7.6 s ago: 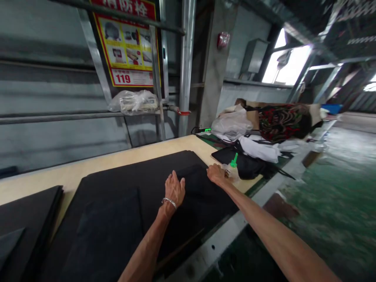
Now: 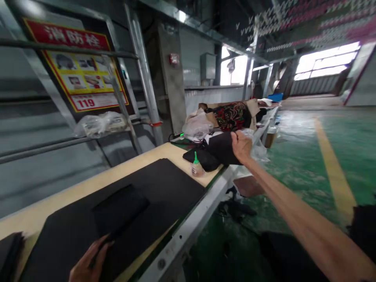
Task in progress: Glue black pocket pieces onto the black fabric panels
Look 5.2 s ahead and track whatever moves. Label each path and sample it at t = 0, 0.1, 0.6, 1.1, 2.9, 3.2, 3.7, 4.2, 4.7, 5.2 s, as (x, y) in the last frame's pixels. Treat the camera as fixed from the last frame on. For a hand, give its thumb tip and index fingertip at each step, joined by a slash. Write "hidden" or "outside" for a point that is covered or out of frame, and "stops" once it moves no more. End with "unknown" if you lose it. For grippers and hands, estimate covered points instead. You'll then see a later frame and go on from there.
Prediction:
glue bottle with green nozzle: (196, 168) (196, 168) (196, 168) (196, 168) (195, 161) (161, 183) (118, 219) (121, 199) (83, 213) (100, 203)
black pocket piece: (120, 211) (122, 210) (118, 222) (116, 228) (112, 229) (112, 229) (112, 229) (115, 224) (120, 230) (129, 222)
black pocket piece: (223, 149) (225, 145) (160, 194) (155, 198) stops
left hand: (107, 247)/(109, 237) (106, 246)/(109, 236) (82, 274)/(95, 263) outside/(91, 273) (153, 228)/(156, 236) (138, 222)/(140, 213) (104, 220)/(117, 213) (108, 218)/(114, 211) (91, 237)/(90, 229) (91, 237)/(90, 231)
right hand: (231, 133)/(232, 137) (224, 124)/(224, 130) (152, 213)/(154, 214) (181, 190)/(180, 184) (195, 160)/(196, 161) (161, 186)/(164, 177) (117, 228)/(126, 200) (117, 203)/(131, 190) (86, 215)/(80, 206) (109, 203)/(98, 198)

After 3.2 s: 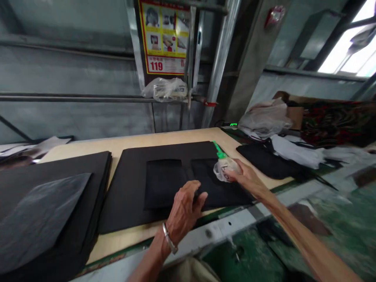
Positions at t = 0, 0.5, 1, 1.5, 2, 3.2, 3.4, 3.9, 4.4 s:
glue bottle with green nozzle: (226, 168) (186, 181) (193, 166) (155, 162) (167, 160) (151, 160) (159, 158) (153, 160) (171, 159)
black pocket piece: (166, 183) (166, 183) (168, 181) (166, 186) (175, 184) (165, 186) stops
left hand: (205, 194)/(203, 186) (182, 177)/(186, 176) (177, 176)/(177, 172) (153, 181)/(152, 175) stops
right hand: (225, 171)/(226, 164) (184, 188)/(192, 168) (191, 168)/(197, 162) (156, 164)/(153, 155) (172, 163)/(164, 154) (157, 163)/(151, 154) (164, 161)/(159, 153) (158, 163)/(152, 155) (177, 162)/(172, 155)

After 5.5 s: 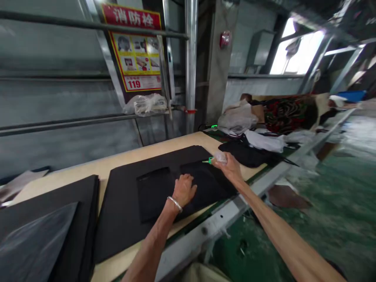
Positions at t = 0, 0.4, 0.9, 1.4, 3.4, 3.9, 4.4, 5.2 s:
glue bottle with green nozzle: (220, 159) (208, 160) (206, 161) (189, 165) (233, 159) (241, 165) stops
black pocket piece: (156, 194) (156, 194) (156, 194) (156, 194) (156, 194) (156, 194) (156, 194) (124, 180)
left hand: (195, 186)/(194, 181) (194, 191)/(193, 183) (193, 191)/(194, 184) (192, 190)/(194, 184) (194, 188)/(194, 186) (188, 191)/(188, 191) (177, 209)/(179, 210) (107, 164)/(106, 171)
right hand: (216, 162)/(221, 155) (209, 165)/(208, 157) (208, 165)/(205, 157) (193, 170)/(189, 161) (233, 161)/(237, 161) (253, 171)/(252, 172) (217, 195)/(213, 193) (144, 188)/(127, 211)

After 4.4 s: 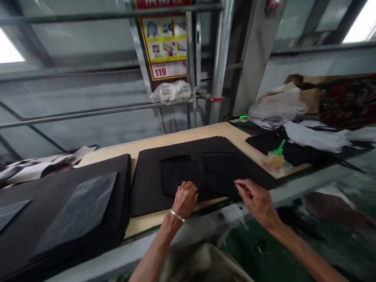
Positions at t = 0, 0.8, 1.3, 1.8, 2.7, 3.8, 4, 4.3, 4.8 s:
black pocket piece: (179, 175) (151, 160) (141, 140) (155, 180) (151, 184) (155, 182) (155, 182) (157, 182) (152, 184)
left hand: (196, 193)/(198, 194) (138, 144)/(138, 150) (118, 127)/(117, 135) (134, 227)/(134, 219) (159, 217)/(151, 201) (167, 199)/(156, 191) (169, 196)/(158, 190) (164, 187)/(155, 183) (160, 205)/(163, 195)
right hand: (239, 186)/(235, 184) (168, 168)/(153, 184) (154, 126)/(154, 128) (163, 189)/(173, 188) (164, 198)/(172, 192) (163, 197)/(176, 189) (163, 198)/(176, 190) (162, 196)/(173, 187) unknown

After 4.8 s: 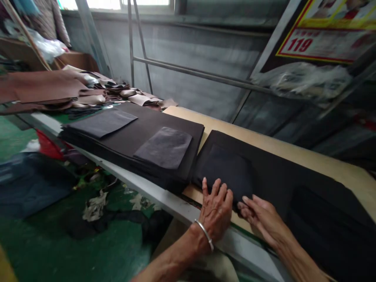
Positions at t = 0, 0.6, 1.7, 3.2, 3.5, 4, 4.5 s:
left hand: (230, 202)/(234, 194) (223, 201)/(226, 196) (235, 201)/(227, 190) (227, 203)/(229, 186) stops

